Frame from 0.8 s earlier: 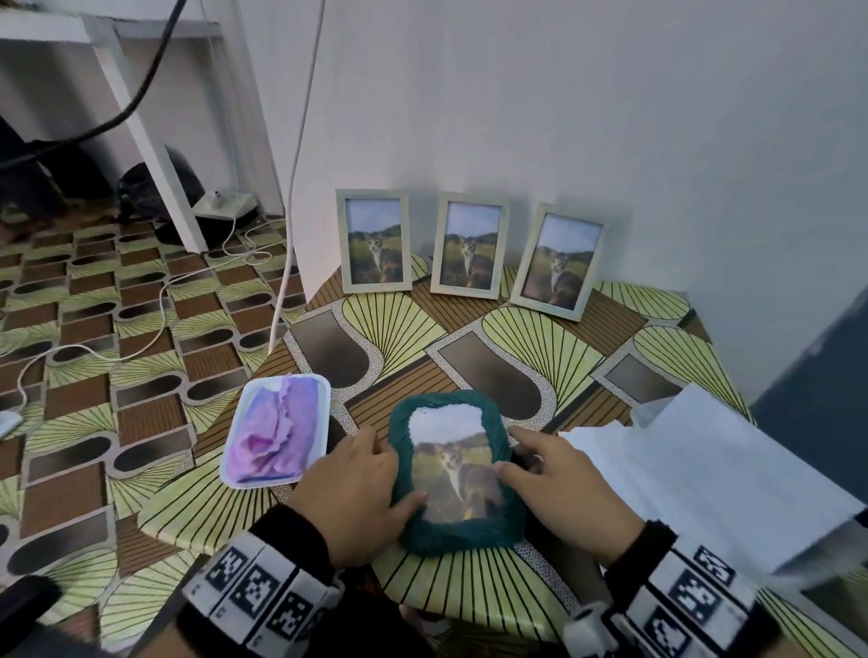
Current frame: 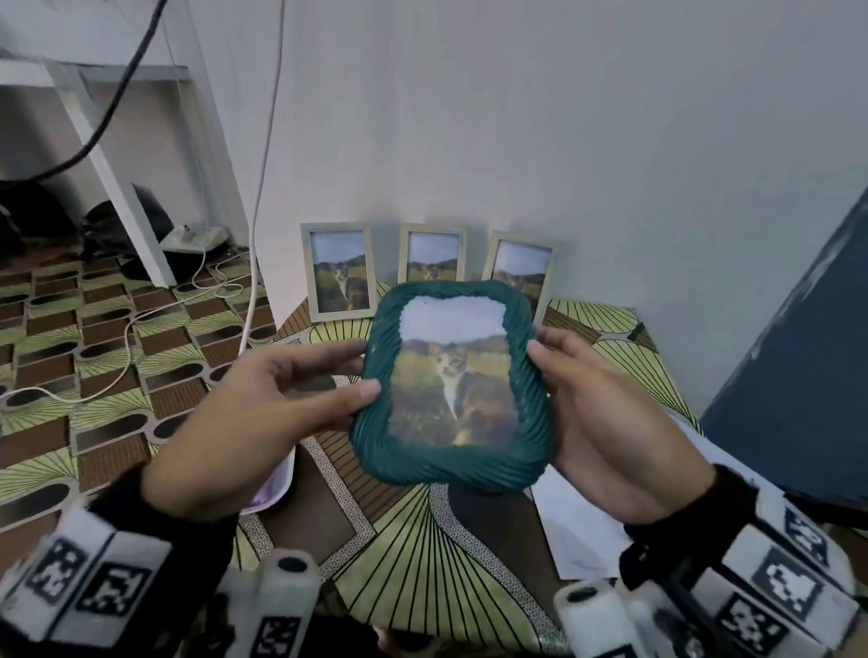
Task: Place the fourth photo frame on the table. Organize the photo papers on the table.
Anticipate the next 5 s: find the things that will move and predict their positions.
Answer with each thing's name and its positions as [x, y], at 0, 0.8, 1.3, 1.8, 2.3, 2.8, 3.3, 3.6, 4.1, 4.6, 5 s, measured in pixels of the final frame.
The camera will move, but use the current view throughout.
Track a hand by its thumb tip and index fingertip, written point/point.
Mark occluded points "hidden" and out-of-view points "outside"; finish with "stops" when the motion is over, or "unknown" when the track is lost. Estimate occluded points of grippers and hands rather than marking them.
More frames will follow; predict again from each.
green photo frame: [453, 385] [473, 385] [604, 269] [632, 289] [621, 311] stops
stack of white photo papers: [576, 529] [576, 529] [576, 529] [576, 529] [576, 529] [576, 529] [576, 529] [567, 530] [568, 518] [565, 509] [481, 486]
clear plastic container: [651, 519] [651, 519] [651, 519] [651, 519] [651, 519] [651, 519] [651, 519] [651, 519] [639, 504] [654, 484] [645, 483]
single white photo paper: [726, 459] [726, 459] [726, 459] [726, 459] [726, 459] [726, 459] [726, 459] [726, 459] [679, 474] [701, 462] [676, 460]
left hand: [371, 396]/[382, 348] [407, 397]/[411, 327] [539, 275]/[555, 206] [582, 297]/[594, 247] [572, 324]/[585, 272] [580, 294]/[575, 275] [564, 372]/[554, 348] [556, 464]/[535, 408] [569, 481]/[546, 444] [562, 481]/[546, 438] [478, 459]/[489, 407]
right hand: [527, 343]/[504, 328] [534, 365]/[510, 348] [671, 261]/[663, 224] [667, 302]/[665, 267] [649, 323]/[649, 285] [650, 322]/[665, 314] [674, 361]/[667, 355] [684, 427]/[678, 419] [719, 494]/[703, 458] [739, 497]/[734, 465] [714, 485]/[709, 444]

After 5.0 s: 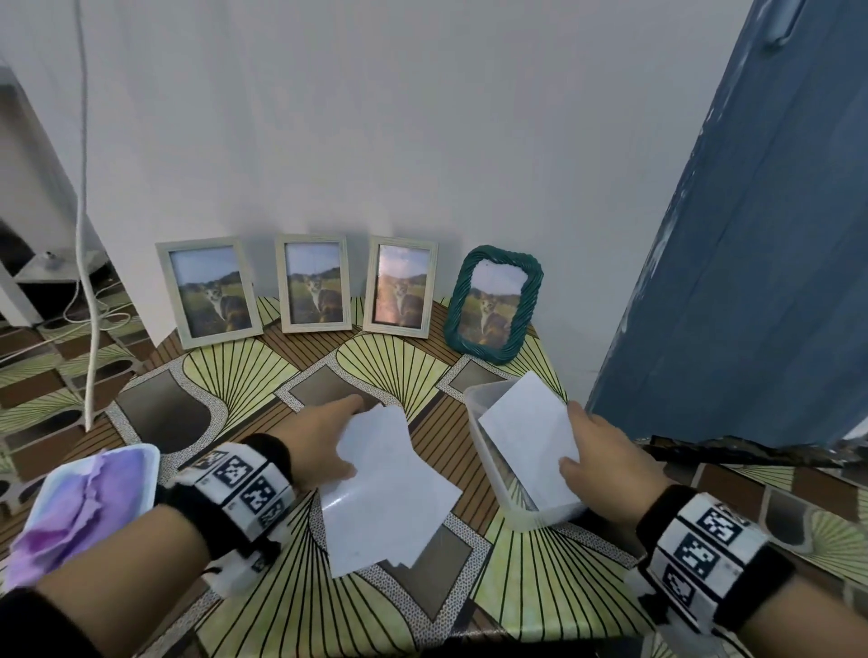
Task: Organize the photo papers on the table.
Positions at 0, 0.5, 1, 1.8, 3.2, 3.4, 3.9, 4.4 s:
stack of white photo papers: [382, 491] [372, 484] [362, 446] [357, 440] [554, 428] [545, 440] [527, 445] [516, 456]
clear plastic container: [522, 461] [539, 466] [539, 466] [539, 466] [534, 467] [528, 467] [514, 474] [504, 475]
single white photo paper: [532, 437] [549, 442] [549, 442] [549, 442] hidden hidden hidden hidden
left hand: [356, 468]/[368, 414] [343, 453]/[370, 399] [328, 439]/[309, 376] [301, 444]/[285, 390] [520, 474]/[501, 390] [513, 479]/[473, 393] [508, 478]/[462, 398] [378, 390]/[361, 353]
right hand: [565, 454]/[563, 417] [420, 429]/[431, 386] [378, 443]/[370, 403] [370, 443]/[364, 399] [594, 390]/[561, 354] [580, 402]/[548, 374] [557, 436]/[535, 390] [490, 394]/[482, 365]

